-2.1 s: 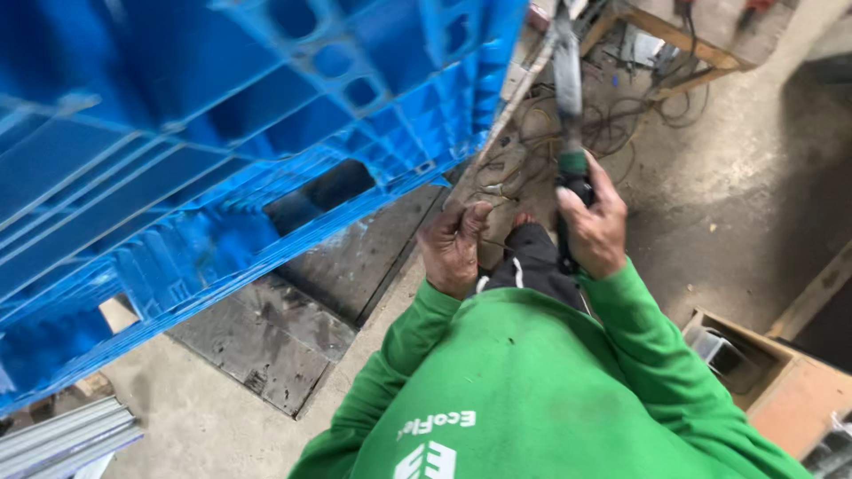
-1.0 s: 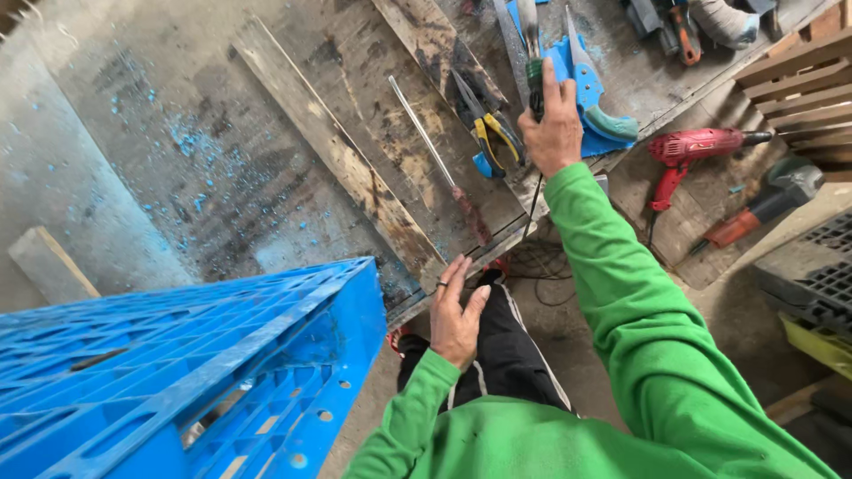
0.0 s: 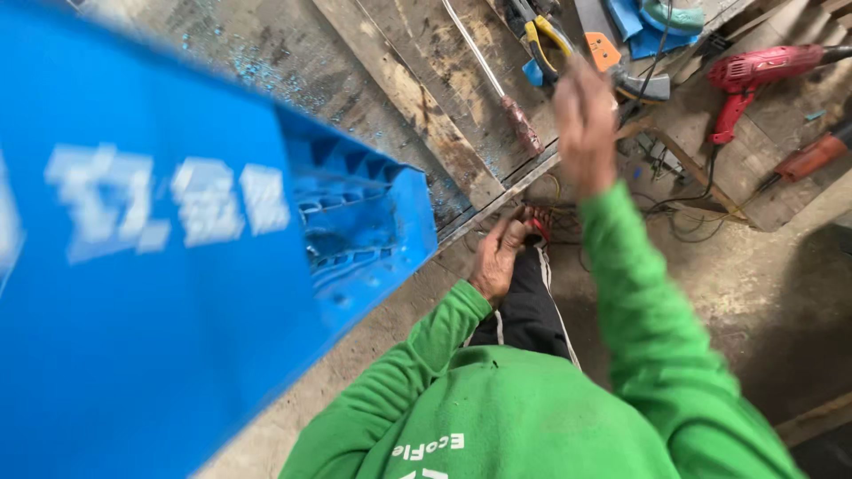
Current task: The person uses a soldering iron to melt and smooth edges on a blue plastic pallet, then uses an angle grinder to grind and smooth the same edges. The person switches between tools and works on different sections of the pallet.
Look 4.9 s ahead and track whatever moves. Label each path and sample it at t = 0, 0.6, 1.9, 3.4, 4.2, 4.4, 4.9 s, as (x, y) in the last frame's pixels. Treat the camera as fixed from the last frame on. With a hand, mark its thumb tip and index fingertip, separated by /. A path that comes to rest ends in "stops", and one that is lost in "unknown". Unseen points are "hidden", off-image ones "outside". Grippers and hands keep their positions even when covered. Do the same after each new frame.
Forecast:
gray and orange angle grinder: (828, 149) (828, 149) (828, 149) (828, 149) (777, 217) (777, 273) outside
left hand: (518, 224)/(523, 207) (488, 376)/(495, 322) (535, 444)/(513, 346) (630, 259)/(618, 242) (704, 286)/(711, 248) (682, 333)/(730, 312) (789, 370)/outside
right hand: (568, 90)/(573, 59) (485, 344)/(467, 291) (547, 367)/(491, 318) (646, 292)/(626, 274) (756, 223)/(742, 225) (744, 295)/(726, 284) outside

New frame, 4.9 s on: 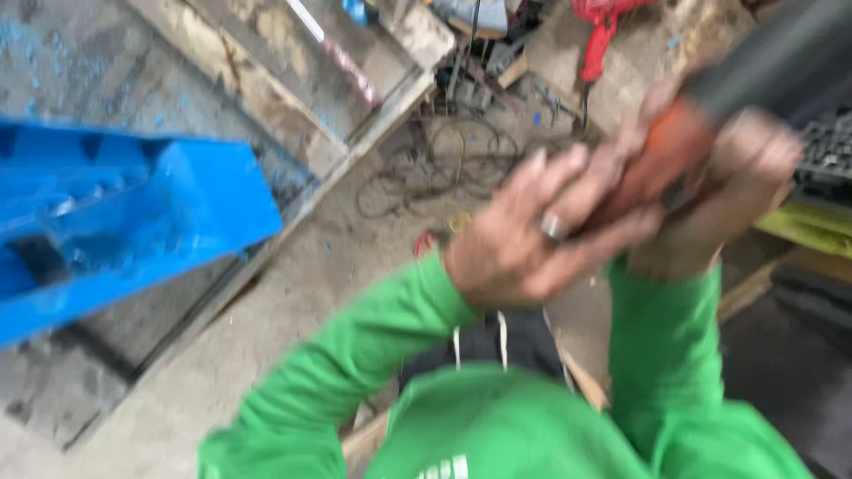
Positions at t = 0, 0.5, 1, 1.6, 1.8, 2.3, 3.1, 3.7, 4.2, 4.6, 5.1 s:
gray and orange angle grinder: (726, 100) (489, 170) (344, 214) (316, 246) (317, 245) (325, 232) (336, 226) (278, 225) (254, 253) (260, 263) (256, 254)
left hand: (601, 214)/(672, 192) (421, 190)/(431, 148) (395, 320)/(358, 281) (207, 374)/(171, 414) (211, 367)/(197, 387) (226, 359)/(207, 369) (216, 356)/(212, 371) (211, 359)/(198, 376) (187, 393)/(188, 388) (191, 396)/(197, 391) (190, 400)/(195, 390)

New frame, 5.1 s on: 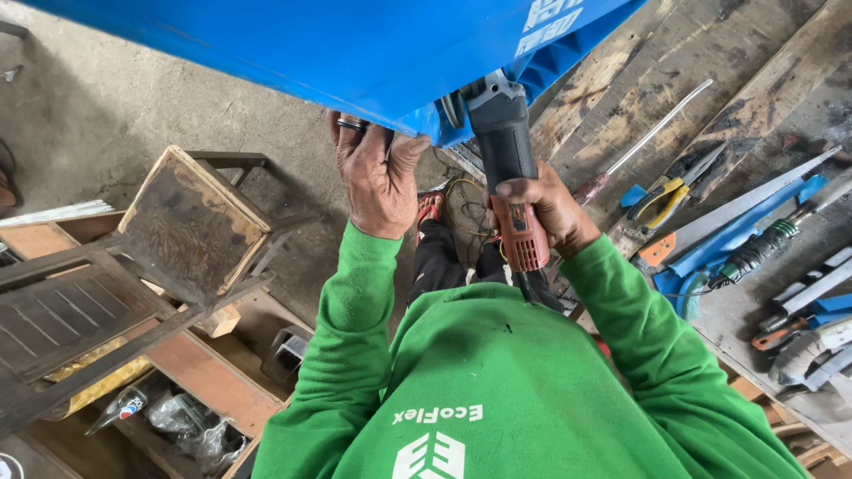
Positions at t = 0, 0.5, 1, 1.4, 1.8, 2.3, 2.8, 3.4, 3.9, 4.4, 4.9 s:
gray and orange angle grinder: (509, 160) (514, 162) (511, 169) (513, 180) (543, 224) (540, 200) (562, 176) (535, 252) (530, 233) (526, 236) (545, 229)
left hand: (427, 138)/(412, 106) (437, 130)/(419, 93) (433, 130)/(422, 98) (439, 128)/(427, 101) (463, 127)/(448, 95) (471, 128)/(461, 104) (478, 131)/(466, 101) (476, 141)/(460, 112) (478, 148)/(462, 115) (487, 147)/(473, 118) (488, 154)/(476, 116)
right hand: (509, 188)/(490, 179) (517, 192)/(496, 172) (513, 201)/(494, 189) (516, 206)/(495, 191) (520, 268)/(547, 219) (528, 250)/(567, 211) (563, 233)/(597, 194) (515, 286)/(556, 254) (506, 266)/(549, 234) (504, 266)/(549, 236) (527, 271)/(569, 237)

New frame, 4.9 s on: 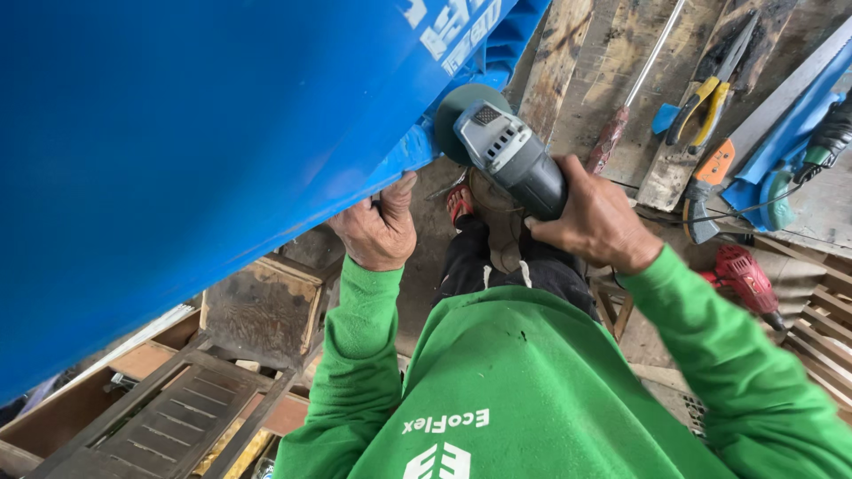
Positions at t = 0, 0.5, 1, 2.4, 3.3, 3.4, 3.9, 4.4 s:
gray and orange angle grinder: (527, 173) (522, 146) (521, 128) (487, 211) (509, 247) (487, 252) (278, 145) outside
left hand: (411, 176)/(378, 150) (399, 174)/(366, 149) (397, 173)/(360, 151) (387, 202)/(357, 172) (304, 130)/(301, 116) (317, 158)/(323, 151) (241, 198)/(291, 177) (117, 28)/(183, 23)
right hand: (534, 225)/(557, 164) (555, 214)/(567, 147) (557, 188)/(569, 125) (481, 246)/(507, 197) (475, 271)/(513, 243) (453, 282)/(492, 250) (240, 178)/(313, 149) (102, 63)/(217, 15)

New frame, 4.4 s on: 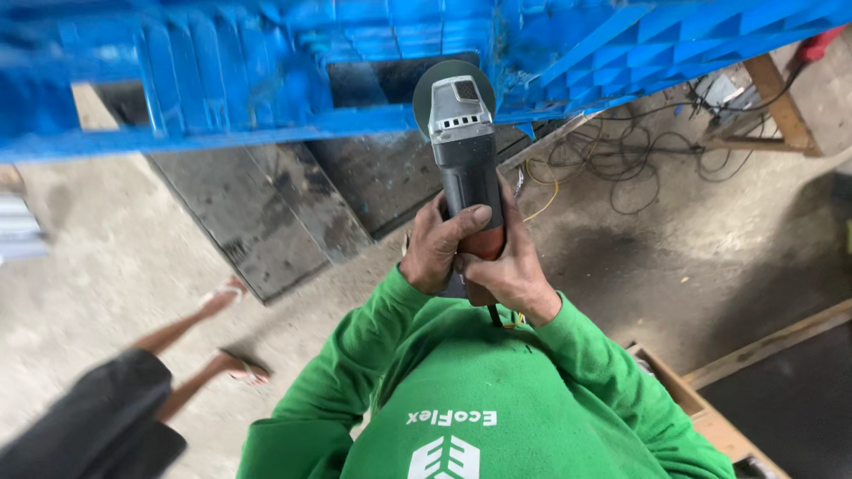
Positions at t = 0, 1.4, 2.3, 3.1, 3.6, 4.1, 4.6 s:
gray and orange angle grinder: (471, 186) (501, 185) (488, 217) (479, 216) (486, 211) (494, 206) (485, 212)
left hand: (480, 217)/(486, 197) (519, 199)/(519, 191) (501, 227)/(504, 211) (482, 227)/(492, 225) (493, 232)/(499, 222) (500, 232)/(501, 220) (499, 236)/(495, 217)
right hand: (462, 260)/(494, 178) (450, 219)/(495, 185) (453, 261)/(513, 205) (455, 273)/(507, 211) (452, 270)/(507, 217) (451, 263)/(507, 210) (445, 272)/(502, 213)

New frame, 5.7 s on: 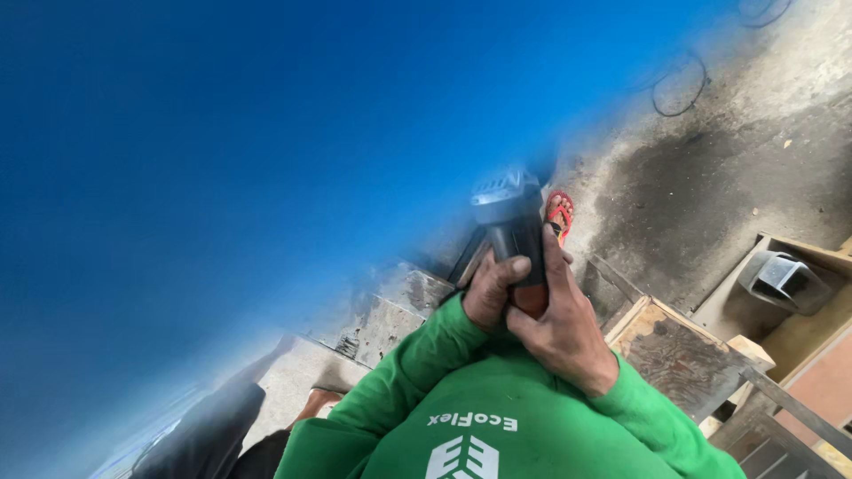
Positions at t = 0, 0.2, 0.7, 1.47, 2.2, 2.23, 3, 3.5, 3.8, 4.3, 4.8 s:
gray and orange angle grinder: (516, 242) (512, 236) (501, 220) (536, 194) (553, 163) (552, 174) (548, 167) (553, 163) (555, 173) (548, 174) (548, 181)
left hand: (519, 259)/(550, 236) (512, 259)/(553, 242) (488, 234)/(543, 231) (543, 183)/(556, 182) (565, 161)/(566, 159) (564, 160)/(566, 157) (567, 170)/(570, 161) (574, 167)/(577, 163) (580, 164)/(580, 160) (567, 178)/(568, 170) (567, 188)/(571, 176)
right hand: (516, 309)/(555, 225) (517, 308)/(556, 228) (502, 290)/(533, 209) (521, 249)/(555, 165) (542, 230)/(572, 149) (541, 229)/(571, 146) (551, 244)/(576, 153) (553, 240)/(584, 152) (551, 241)/(577, 156) (552, 251)/(575, 155) (558, 261)/(576, 165)

